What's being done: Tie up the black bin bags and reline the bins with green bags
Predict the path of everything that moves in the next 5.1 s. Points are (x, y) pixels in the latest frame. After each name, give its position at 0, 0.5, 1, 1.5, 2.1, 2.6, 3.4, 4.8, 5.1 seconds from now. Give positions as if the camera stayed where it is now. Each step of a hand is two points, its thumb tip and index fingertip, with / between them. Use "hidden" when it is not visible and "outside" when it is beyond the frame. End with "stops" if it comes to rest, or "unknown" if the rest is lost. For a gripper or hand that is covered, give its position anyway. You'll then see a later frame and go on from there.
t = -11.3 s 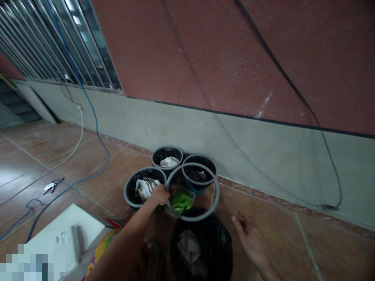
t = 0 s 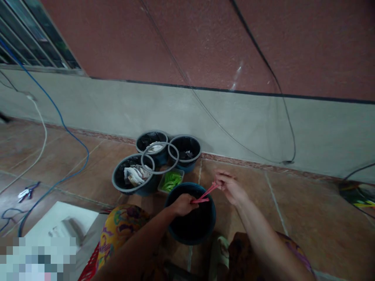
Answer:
left hand: (200, 207)/(196, 211) (189, 179)/(193, 183) (191, 179)/(195, 182) (189, 194)/(194, 188) (187, 193)/(189, 200) (196, 212)/(201, 212) (196, 194)/(194, 204) (194, 203)/(198, 203) (189, 197)/(194, 198)
right hand: (214, 176)/(213, 172) (204, 192)/(204, 188) (182, 203)/(182, 207) (190, 197)/(190, 204) (209, 220)/(211, 210) (196, 192)/(200, 202) (196, 187)/(200, 202) unknown

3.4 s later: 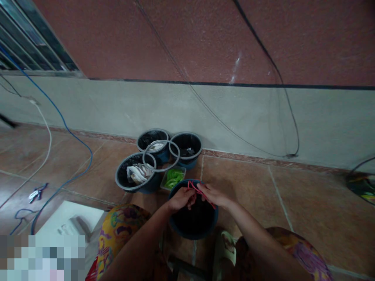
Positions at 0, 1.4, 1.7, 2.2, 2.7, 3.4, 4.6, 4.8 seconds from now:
left hand: (197, 190)/(195, 199) (195, 198)/(199, 199) (191, 193)/(196, 193) (193, 188)/(194, 191) (196, 190)/(197, 193) (189, 188)/(190, 192) (183, 175)/(185, 182) (185, 176)/(186, 180)

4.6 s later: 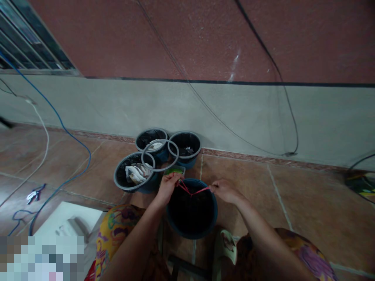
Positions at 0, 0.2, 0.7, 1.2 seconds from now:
left hand: (182, 175)/(184, 182) (184, 175)/(185, 180) (193, 177)/(196, 180) (192, 185)/(194, 191)
right hand: (210, 188)/(212, 194) (202, 183)/(203, 187) (188, 186)/(190, 191) (202, 175)/(204, 180)

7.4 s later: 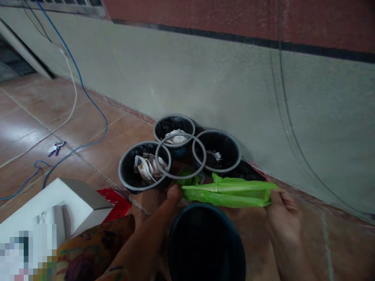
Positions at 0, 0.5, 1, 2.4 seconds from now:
green bin bag: (229, 192) (237, 229) outside outside

